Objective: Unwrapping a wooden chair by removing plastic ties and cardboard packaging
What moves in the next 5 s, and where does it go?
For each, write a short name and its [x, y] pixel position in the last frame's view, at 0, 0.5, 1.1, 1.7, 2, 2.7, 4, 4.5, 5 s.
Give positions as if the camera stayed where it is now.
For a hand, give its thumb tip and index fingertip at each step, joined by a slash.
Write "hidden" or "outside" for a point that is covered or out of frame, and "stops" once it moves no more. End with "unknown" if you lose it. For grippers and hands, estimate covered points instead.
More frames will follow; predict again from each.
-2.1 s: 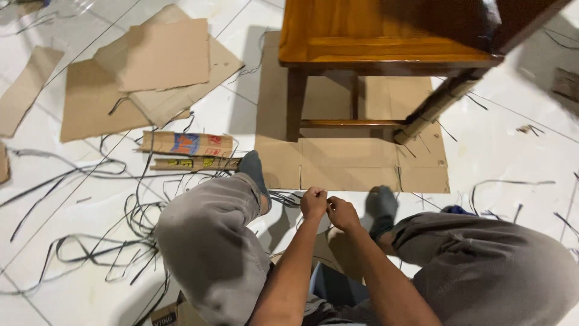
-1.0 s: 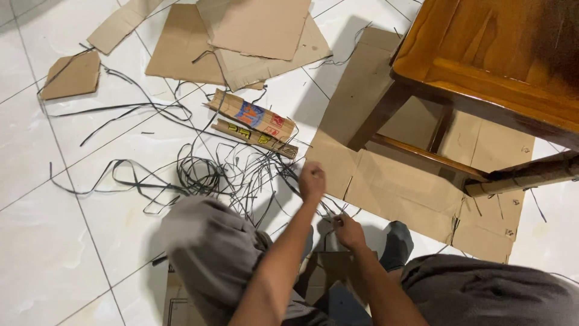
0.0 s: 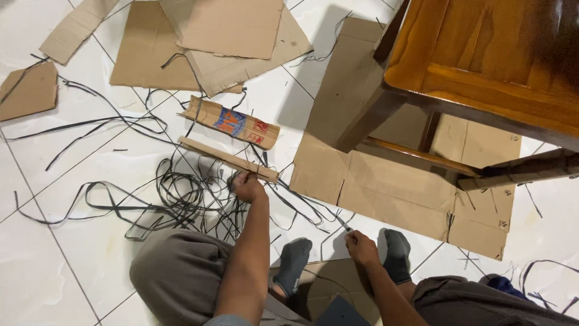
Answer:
narrow folded cardboard sleeve: [228, 158] [282, 160] [326, 217] [364, 225] [394, 229] [518, 265] [465, 196] [450, 190] [431, 185]
short black plastic tie: [344, 224] [339, 212] [355, 214] [409, 216] hidden hidden hidden hidden hidden
left hand: [249, 175]/[247, 171] [309, 184]/[303, 177] [345, 194]/[345, 189] [380, 203]/[385, 197] [399, 209]/[407, 204] [431, 144]/[440, 164] [383, 184]/[385, 177] [381, 180]/[383, 174] [372, 179]/[370, 177]
right hand: [347, 239]/[348, 239] [345, 220]/[346, 220] [360, 224]/[365, 210] [404, 228]/[418, 222] [448, 226]/[436, 218] [502, 252]/[499, 255] [462, 218]/[472, 197] [448, 212]/[455, 210] [444, 208]/[445, 207]

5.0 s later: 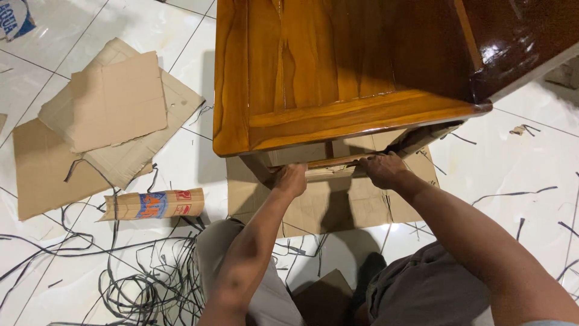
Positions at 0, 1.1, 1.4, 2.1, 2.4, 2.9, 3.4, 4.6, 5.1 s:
narrow folded cardboard sleeve: [329, 172] [328, 168] [327, 170] [325, 171] [325, 173] [324, 183] [336, 178] [331, 179] [319, 178]
short black plastic tie: hidden hidden hidden [346, 217] [346, 217] [346, 217] hidden [345, 187] [365, 206]
left hand: [303, 176]/[302, 174] [307, 175]/[306, 156] [305, 181]/[304, 167] [305, 179]/[302, 172] [304, 178]/[300, 181] [303, 189]/[300, 192] [309, 187]/[307, 174] [342, 182]/[339, 186] [348, 184]/[358, 173]
right hand: [371, 175]/[373, 173] [359, 164]/[355, 156] [357, 166]/[350, 158] [354, 172]/[350, 157] [354, 176]/[350, 158] [355, 188]/[350, 170] [359, 209]/[361, 204] [350, 196]/[350, 200] [362, 208]/[362, 213]

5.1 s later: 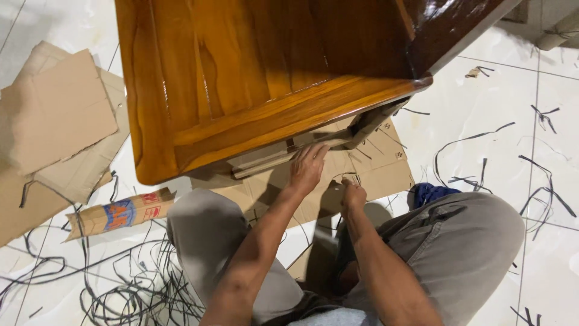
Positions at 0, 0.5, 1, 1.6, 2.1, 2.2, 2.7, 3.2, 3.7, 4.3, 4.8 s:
narrow folded cardboard sleeve: [289, 157] [288, 164] [283, 169] [281, 172] [281, 173] [281, 172] [286, 167] [283, 168] [284, 168] [283, 174] [282, 174]
short black plastic tie: [345, 176] [337, 194] [324, 186] [323, 188] [323, 185] [323, 186] [331, 149] [328, 152] [334, 152] [331, 162] [328, 162]
left hand: [320, 158]/[328, 145] [315, 157]/[325, 144] [322, 163]/[318, 158] [328, 151]/[326, 151] [326, 148]/[328, 146] [325, 149]/[328, 146] [321, 153]/[328, 148] [328, 150]/[322, 160] [326, 153]/[321, 155] [329, 158]/[322, 168] [325, 163]/[318, 166]
right hand: [342, 179]/[343, 184] [337, 160]/[338, 165] [332, 149]/[332, 156] [326, 151]/[332, 160] [326, 153]/[330, 161] [326, 155]/[328, 162] [337, 145]/[336, 155] [335, 147]/[340, 153] [345, 146]/[339, 159] [328, 165]/[332, 157] [325, 166]/[326, 160]

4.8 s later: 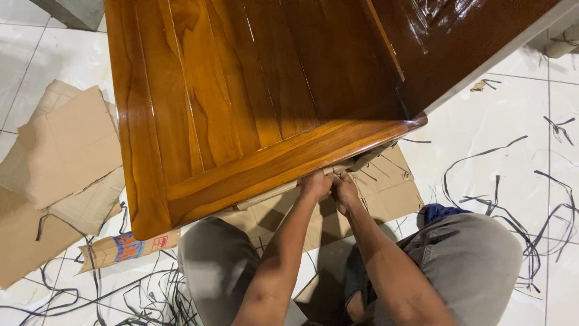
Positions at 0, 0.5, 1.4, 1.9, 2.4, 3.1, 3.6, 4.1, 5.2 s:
left hand: [330, 175]/[324, 178] [332, 170]/[327, 172] [332, 165]/[323, 169] [331, 165]/[320, 168] [332, 163]/[320, 168] [329, 173]/[321, 172] [332, 166]/[323, 169] [329, 172]/[324, 178] [327, 165]/[317, 168]
right hand: [331, 178]/[331, 172] [336, 176]/[337, 178] [332, 177]/[335, 179] [332, 177]/[333, 179] [332, 176]/[333, 177] [333, 180]/[334, 180] [333, 177]/[333, 182] [330, 176]/[331, 175] [344, 172]/[348, 174]

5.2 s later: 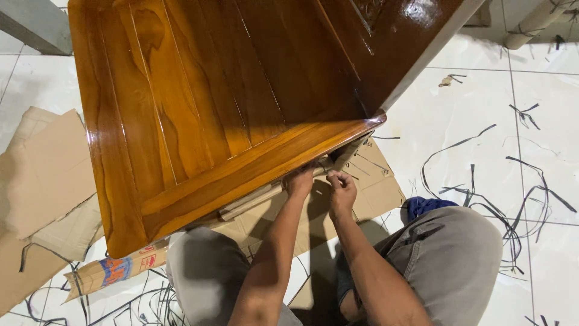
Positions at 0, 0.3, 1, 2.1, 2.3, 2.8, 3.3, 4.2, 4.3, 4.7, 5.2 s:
left hand: [313, 167]/[305, 171] [314, 168]/[307, 169] [310, 174]/[314, 169] [323, 173]/[319, 169] [323, 175]/[321, 170] [320, 175]/[319, 174] [323, 172]/[316, 175] [321, 170]/[308, 177] [322, 169]/[308, 177] [321, 176]/[308, 178] [323, 168]/[311, 177]
right hand: [330, 173]/[335, 175] [321, 175]/[325, 175] [334, 171]/[329, 174] [328, 179]/[328, 176] [327, 180]/[327, 177] [327, 175]/[331, 172] [325, 176]/[325, 174] stops

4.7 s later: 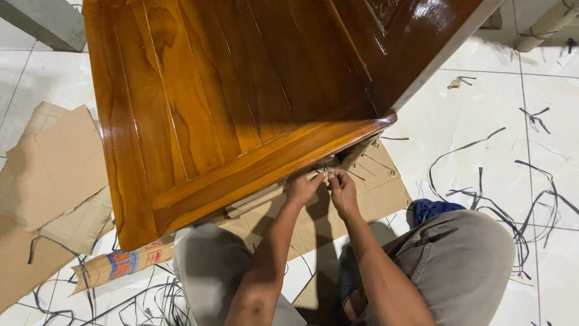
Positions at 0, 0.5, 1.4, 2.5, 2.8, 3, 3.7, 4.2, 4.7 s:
left hand: [325, 176]/[312, 178] [327, 167]/[315, 176] [311, 173]/[312, 171] [317, 176]/[318, 176] [311, 181]/[321, 172] [313, 173]/[317, 171] [322, 167]/[315, 175] [321, 171]/[313, 180] [321, 173]/[312, 184]

